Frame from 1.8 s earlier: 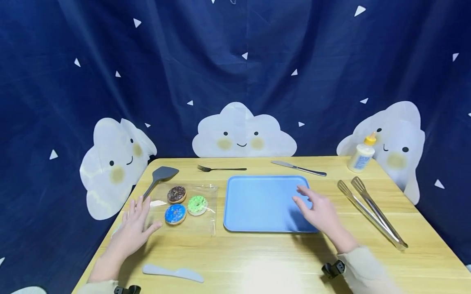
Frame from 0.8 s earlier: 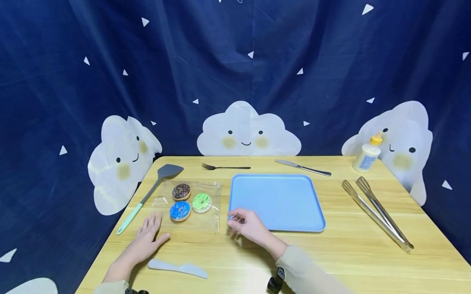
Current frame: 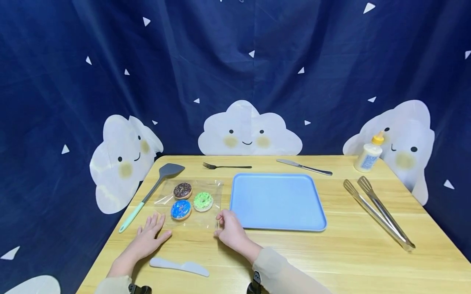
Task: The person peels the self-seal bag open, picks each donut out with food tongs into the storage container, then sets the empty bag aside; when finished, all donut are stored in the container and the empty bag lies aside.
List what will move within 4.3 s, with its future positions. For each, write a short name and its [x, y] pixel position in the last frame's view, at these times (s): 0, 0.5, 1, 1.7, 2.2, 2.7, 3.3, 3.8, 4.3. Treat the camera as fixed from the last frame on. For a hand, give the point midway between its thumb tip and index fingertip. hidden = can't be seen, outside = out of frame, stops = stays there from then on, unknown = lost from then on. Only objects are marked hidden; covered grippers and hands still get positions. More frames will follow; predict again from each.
right hand: [215, 229] [216, 231] [216, 229] [213, 229] [215, 226] [222, 224] [220, 224] [216, 220] [224, 216]

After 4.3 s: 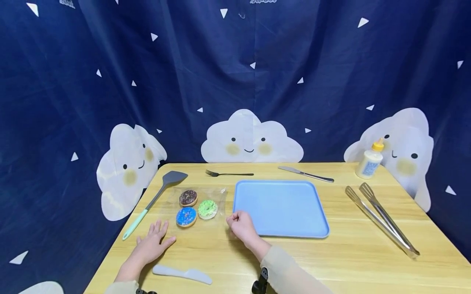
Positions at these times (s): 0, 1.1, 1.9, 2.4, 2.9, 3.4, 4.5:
right hand: [226, 221] [223, 217] [223, 209] [224, 211] [231, 207] [221, 203] [231, 198]

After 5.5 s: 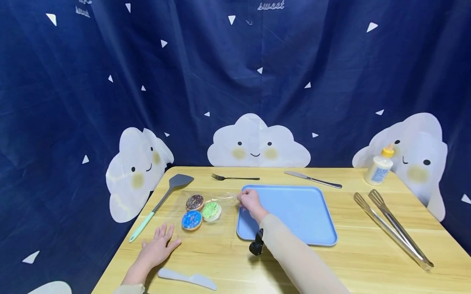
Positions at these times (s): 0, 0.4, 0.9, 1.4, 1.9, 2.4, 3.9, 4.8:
metal food tongs: [394, 228] [394, 228] [394, 228] [394, 228] [394, 228] [394, 228] [389, 221] [351, 209]
right hand: [239, 200] [241, 204] [250, 195] [277, 191] [319, 194] [380, 205] [391, 228] [354, 213]

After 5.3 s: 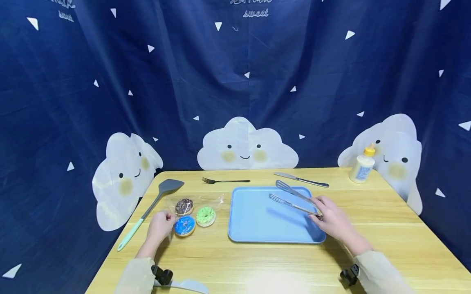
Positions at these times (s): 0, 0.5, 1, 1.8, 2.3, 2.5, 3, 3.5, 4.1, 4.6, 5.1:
metal food tongs: [305, 204] [271, 205] [255, 213] [239, 211] [235, 211] [234, 212] [234, 212] [246, 210] [277, 209] [309, 210] [334, 216]
green frosted donut: [206, 216] [206, 216] [206, 216] [206, 216] [204, 216] [203, 216] [202, 216] [213, 211] [241, 206] [273, 202] [296, 204]
right hand: [309, 209] [275, 209] [260, 216] [243, 213] [239, 212] [238, 213] [237, 214] [251, 212] [282, 212] [316, 215] [341, 221]

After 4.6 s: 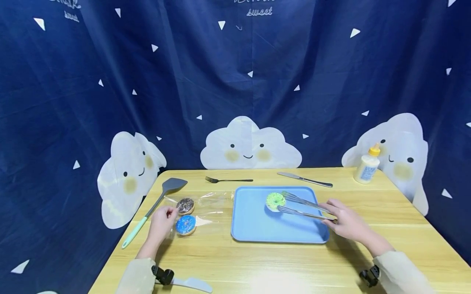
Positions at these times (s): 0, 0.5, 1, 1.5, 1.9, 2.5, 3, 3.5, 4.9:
metal food tongs: [313, 210] [337, 216] [344, 220] [346, 222] [348, 222] [339, 212] [302, 208] [272, 205] [230, 213]
green frosted donut: [276, 202] [299, 204] [305, 207] stops
right hand: [320, 215] [345, 222] [353, 226] [357, 230] [361, 229] [350, 218] [313, 211] [281, 207] [237, 213]

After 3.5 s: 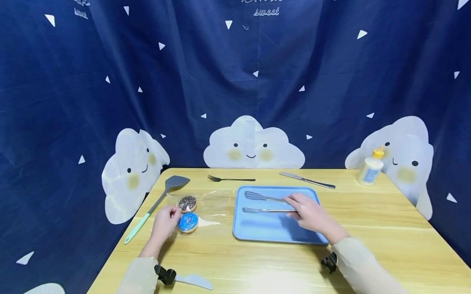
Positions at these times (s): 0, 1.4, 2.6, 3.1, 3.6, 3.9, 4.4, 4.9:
metal food tongs: [275, 205] [232, 212] [221, 216] [221, 217] [228, 217] [237, 214] [259, 214] [290, 213]
blue frosted donut: [188, 222] [188, 222] [188, 222] [185, 222] [193, 221] [202, 217] [221, 213] [253, 205]
right hand: [283, 207] [239, 212] [227, 217] [227, 217] [235, 217] [244, 215] [265, 216] [299, 217]

